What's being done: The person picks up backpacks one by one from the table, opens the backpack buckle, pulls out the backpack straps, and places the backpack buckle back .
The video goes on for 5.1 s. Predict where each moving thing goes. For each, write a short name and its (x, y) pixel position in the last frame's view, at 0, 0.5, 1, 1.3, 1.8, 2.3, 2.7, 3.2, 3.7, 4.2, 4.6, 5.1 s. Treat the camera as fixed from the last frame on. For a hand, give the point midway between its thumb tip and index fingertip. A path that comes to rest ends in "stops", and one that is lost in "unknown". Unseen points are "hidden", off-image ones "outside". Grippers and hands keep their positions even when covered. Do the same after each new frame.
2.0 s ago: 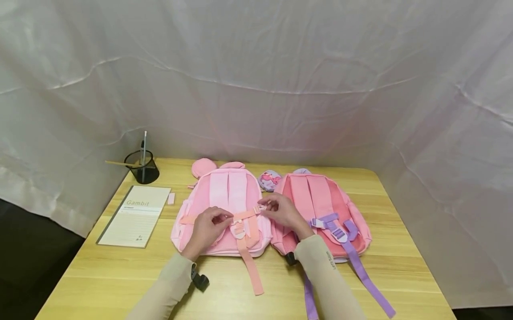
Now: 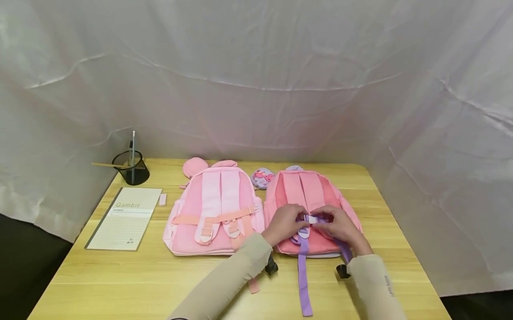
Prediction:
coral backpack's purple buckle strap: (314, 220) (313, 218) (312, 219) (312, 220) (312, 219) (312, 220) (312, 220) (311, 214) (310, 216) (309, 214) stops
left hand: (310, 221) (309, 218) (309, 219) (309, 220) (309, 219) (309, 220) (308, 219) (308, 213) (306, 214) (304, 211) stops

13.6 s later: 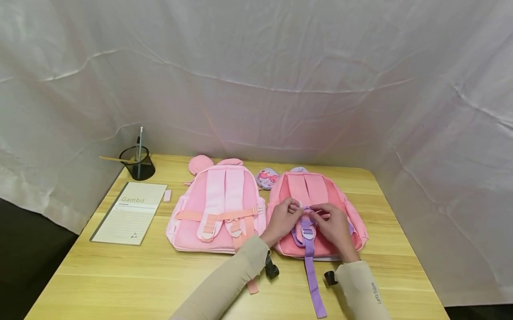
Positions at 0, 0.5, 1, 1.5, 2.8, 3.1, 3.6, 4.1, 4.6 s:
coral backpack's purple buckle strap: (305, 210) (306, 210) (304, 208) (303, 208) (307, 209) (308, 209) (305, 202) (291, 204) (287, 210)
left hand: (304, 208) (304, 207) (305, 206) (305, 206) (301, 203) (302, 203) (299, 195) (283, 195) (273, 202)
right hand: (311, 209) (311, 209) (310, 207) (309, 207) (318, 209) (319, 210) (313, 208) (300, 211) (294, 216)

